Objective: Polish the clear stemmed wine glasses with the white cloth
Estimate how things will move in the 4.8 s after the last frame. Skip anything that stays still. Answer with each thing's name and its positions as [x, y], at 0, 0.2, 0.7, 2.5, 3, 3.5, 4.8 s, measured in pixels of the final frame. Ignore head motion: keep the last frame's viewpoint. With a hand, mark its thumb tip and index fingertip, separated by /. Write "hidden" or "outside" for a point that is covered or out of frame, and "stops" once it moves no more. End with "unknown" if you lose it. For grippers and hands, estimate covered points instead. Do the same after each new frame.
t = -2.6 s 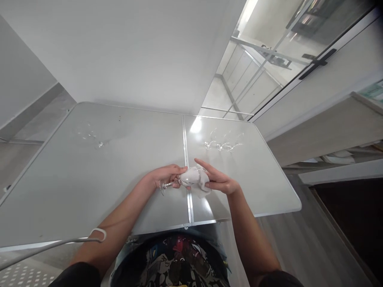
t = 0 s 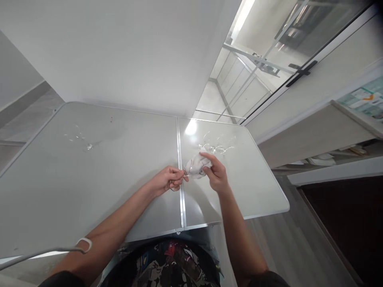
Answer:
white cloth: [200, 165] [210, 157] [192, 170] [170, 164] [170, 184] [188, 192] [191, 165]
clear stemmed wine glass: [191, 168] [193, 164] [189, 159] [181, 156] [173, 162] [176, 165] [182, 175]
left hand: [185, 172]/[186, 181] [184, 170]/[182, 182] [180, 163]/[185, 172] [179, 167]/[174, 158] [176, 161]/[177, 156] [170, 159]/[178, 156] [189, 184]/[184, 164]
right hand: [205, 166]/[202, 152] [221, 157]/[218, 148] [205, 166]/[199, 151] [180, 163]/[176, 161] [174, 173]/[173, 175] [181, 173]/[179, 182] [185, 171]/[184, 167]

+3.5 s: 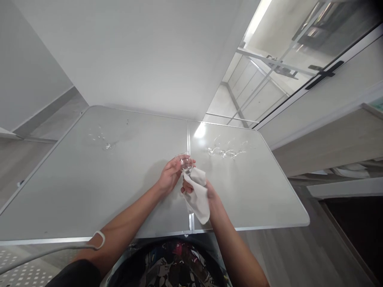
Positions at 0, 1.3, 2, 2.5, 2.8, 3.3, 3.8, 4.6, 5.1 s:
white cloth: [198, 194] [202, 168] [205, 173] [203, 173] [200, 181] [206, 194] [203, 199] [221, 176] [224, 192]
clear stemmed wine glass: [187, 167] [192, 176] [195, 179] [196, 179] [186, 167] [187, 162] [206, 178] [229, 157] [219, 159]
left hand: [181, 160]/[189, 157] [199, 186]/[195, 166] [199, 187]/[197, 168] [199, 187]/[197, 169] [194, 175]/[184, 158] [191, 168]/[183, 155] [203, 189]/[200, 166] [185, 162]/[183, 166] [112, 143]/[117, 147]
right hand: [192, 174]/[189, 183] [195, 173]/[194, 169] [196, 174]/[199, 172] [194, 174]/[196, 175] [204, 172]/[203, 167] [200, 176]/[194, 182] [200, 179]/[197, 177] [220, 159]/[220, 160] [229, 183]/[231, 187]

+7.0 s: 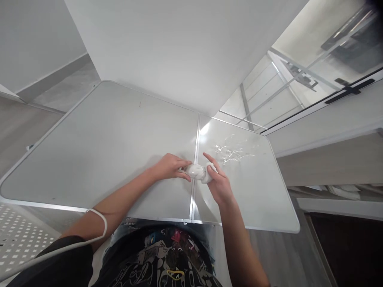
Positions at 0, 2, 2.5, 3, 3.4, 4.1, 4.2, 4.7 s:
white cloth: [202, 172] [203, 175] [204, 178] [202, 179] [199, 186] [205, 177] [207, 178] [217, 176]
clear stemmed wine glass: [191, 170] [196, 177] [198, 178] [195, 178] [188, 184] [199, 176] [199, 176] [199, 172]
left hand: [192, 180]/[192, 167] [198, 188]/[195, 178] [196, 185]/[197, 171] [199, 186]/[190, 186] [196, 178]/[183, 187] [196, 185]/[198, 170] [198, 185]/[198, 169] [197, 180]/[196, 165]
right hand: [210, 166]/[205, 156] [205, 178]/[197, 165] [211, 164]/[201, 165] [206, 173]/[198, 166] [197, 196]/[191, 182] [212, 166]/[205, 167] [214, 166]/[207, 166] [230, 166]/[223, 166]

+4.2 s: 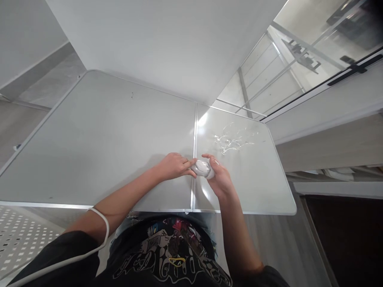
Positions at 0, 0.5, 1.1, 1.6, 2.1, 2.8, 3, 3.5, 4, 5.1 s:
white cloth: [205, 169] [215, 166] [209, 153] [194, 150] [202, 145] [186, 158] [186, 165] [208, 174] [212, 188] [230, 180]
clear stemmed wine glass: [197, 167] [196, 164] [197, 160] [192, 157] [201, 156] [187, 146] [187, 149] [194, 159] [222, 173] [246, 152]
left hand: [196, 176]/[195, 161] [195, 172]/[193, 157] [194, 160]/[194, 156] [189, 159]/[188, 162] [192, 162]/[192, 155] [189, 154]/[180, 146] [190, 154]/[185, 142] [196, 162]/[191, 140] [218, 181]/[220, 161] [205, 166]/[195, 172]
right hand: [212, 156]/[205, 157] [228, 156]/[221, 156] [204, 169]/[209, 155] [187, 169]/[182, 155] [218, 142]/[208, 141] [189, 160]/[184, 152] [189, 162]/[182, 160] [206, 164]/[205, 165] [217, 174]/[214, 177] [240, 165]/[237, 165]

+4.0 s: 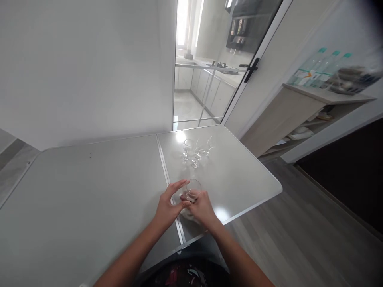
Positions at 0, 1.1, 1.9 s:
white cloth: [190, 210] [212, 189] [188, 218]
clear stemmed wine glass: [191, 191] [210, 158] [210, 158]
left hand: [190, 201]/[184, 181] [179, 190]/[173, 201] [165, 188]/[167, 193]
right hand: [189, 193]/[188, 198] [213, 172]/[212, 172] [177, 222]/[175, 220]

